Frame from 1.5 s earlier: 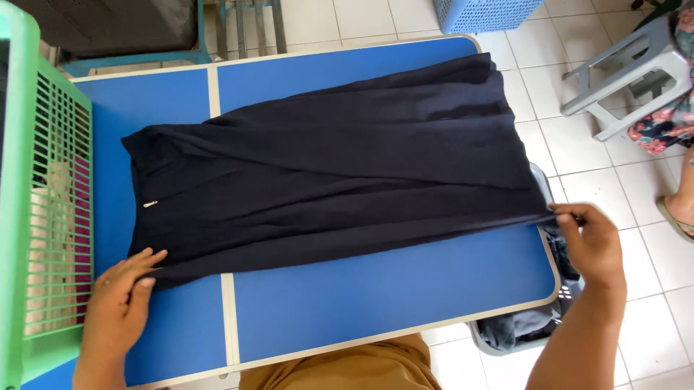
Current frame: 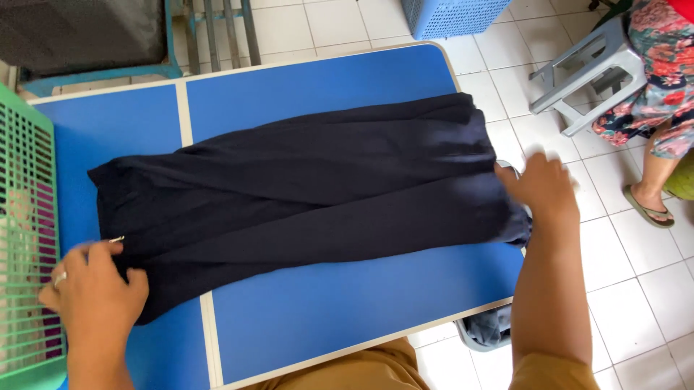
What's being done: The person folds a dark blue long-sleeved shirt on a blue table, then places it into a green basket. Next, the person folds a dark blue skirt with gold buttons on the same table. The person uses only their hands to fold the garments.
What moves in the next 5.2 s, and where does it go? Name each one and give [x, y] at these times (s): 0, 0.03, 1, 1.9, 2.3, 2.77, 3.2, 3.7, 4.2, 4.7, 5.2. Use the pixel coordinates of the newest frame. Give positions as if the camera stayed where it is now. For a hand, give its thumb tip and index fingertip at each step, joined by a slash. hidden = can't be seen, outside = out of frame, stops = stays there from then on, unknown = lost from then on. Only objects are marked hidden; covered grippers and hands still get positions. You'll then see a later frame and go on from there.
dark blue long-sleeved shirt: [314, 195] [314, 195] [308, 196] [310, 204] [306, 205] [311, 206] [307, 203] [307, 206] stops
left hand: [131, 270]/[119, 252] [133, 260]/[122, 241] [134, 181]/[119, 151] [105, 185]/[111, 183] [123, 190]/[113, 189] [125, 192]/[118, 185] [127, 197]/[117, 179] [127, 203]/[126, 201] [106, 208]/[115, 209] [129, 192]/[122, 196] [129, 188]/[125, 193]
right hand: [495, 170]/[527, 166] [494, 159]/[521, 151] [463, 108]/[457, 90] [424, 137]/[443, 129] [438, 159]/[448, 127] [323, 259]/[313, 210] [470, 184]/[481, 163] [446, 142]/[442, 134] [459, 159]/[455, 150] [328, 230]/[324, 179] [438, 169]/[450, 135]

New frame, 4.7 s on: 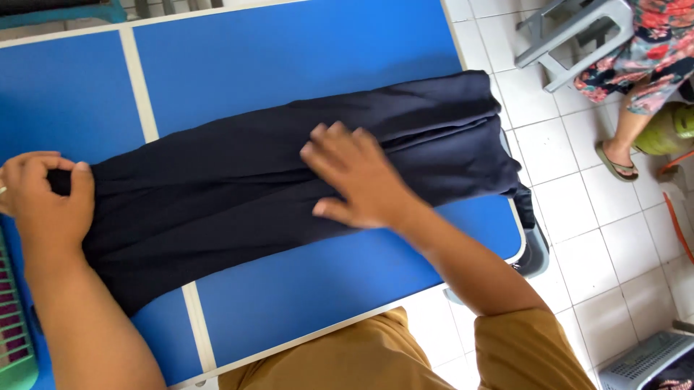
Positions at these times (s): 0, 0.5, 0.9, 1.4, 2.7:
dark blue long-sleeved shirt: [298, 177] [295, 176] [293, 173] [295, 177] [282, 177]
left hand: [79, 164]/[70, 169] [78, 159]/[73, 165] [91, 207]/[23, 183] [134, 257]/[99, 227] [397, 191]/[386, 144]
right hand: [320, 203]/[312, 145] [434, 131]/[447, 92] [438, 126]/[447, 90] [511, 95]/[507, 98] [486, 172]/[518, 171]

